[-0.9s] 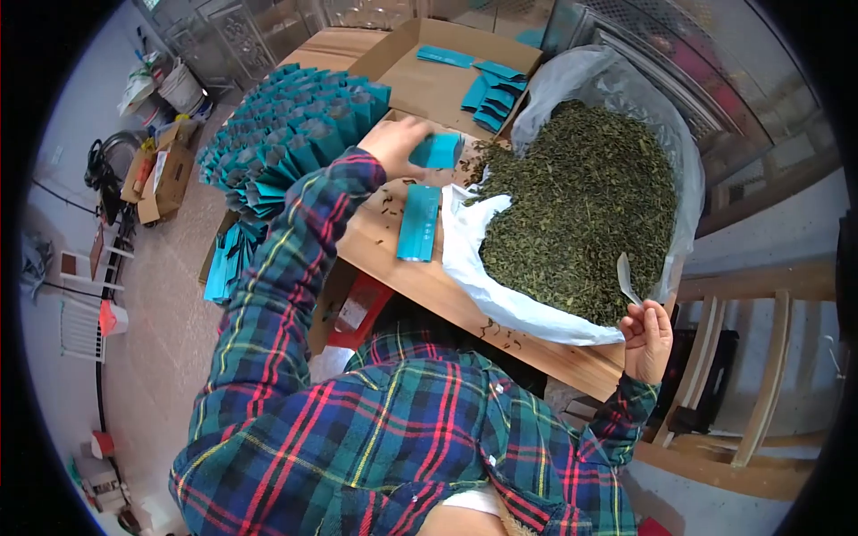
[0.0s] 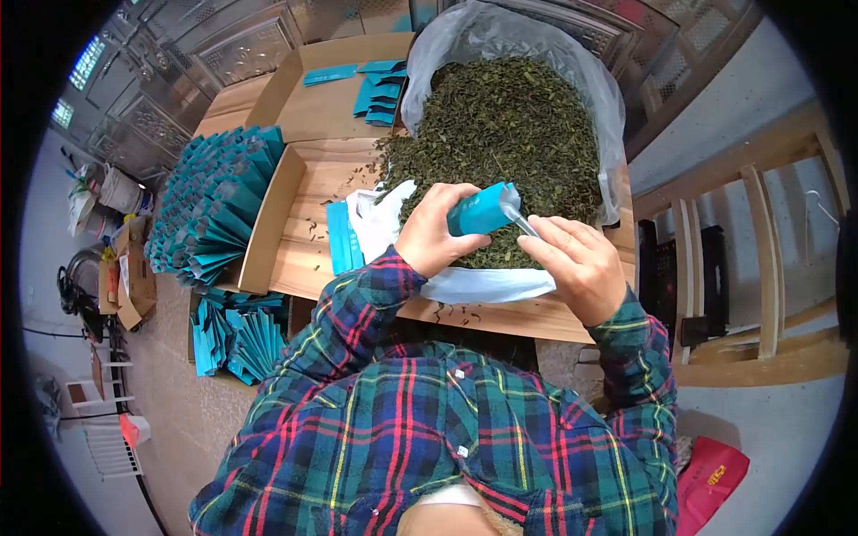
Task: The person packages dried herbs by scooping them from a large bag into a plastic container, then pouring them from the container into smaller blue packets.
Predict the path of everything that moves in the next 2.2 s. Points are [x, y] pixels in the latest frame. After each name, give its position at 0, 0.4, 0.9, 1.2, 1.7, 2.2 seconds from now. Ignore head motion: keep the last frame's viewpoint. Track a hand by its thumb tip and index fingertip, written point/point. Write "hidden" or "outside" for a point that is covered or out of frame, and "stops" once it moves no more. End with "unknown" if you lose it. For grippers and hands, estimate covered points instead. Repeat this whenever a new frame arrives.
open teal packet: [481, 210] [444, 185] [407, 178] [419, 177] [446, 169] [478, 182]
small clear plastic scoop: [519, 218] [531, 230] [500, 194] [500, 174] [527, 162] [508, 173]
left hand: [484, 242]/[476, 191] [453, 221]/[438, 174] [422, 213]/[403, 168] [430, 211]/[410, 166] [447, 199]/[433, 152] [472, 211]/[464, 163]
right hand: [546, 244]/[534, 230] [571, 219]/[561, 222] [526, 178]/[520, 191] [517, 165]/[518, 171] [565, 170]/[561, 163] [538, 177]/[527, 165]

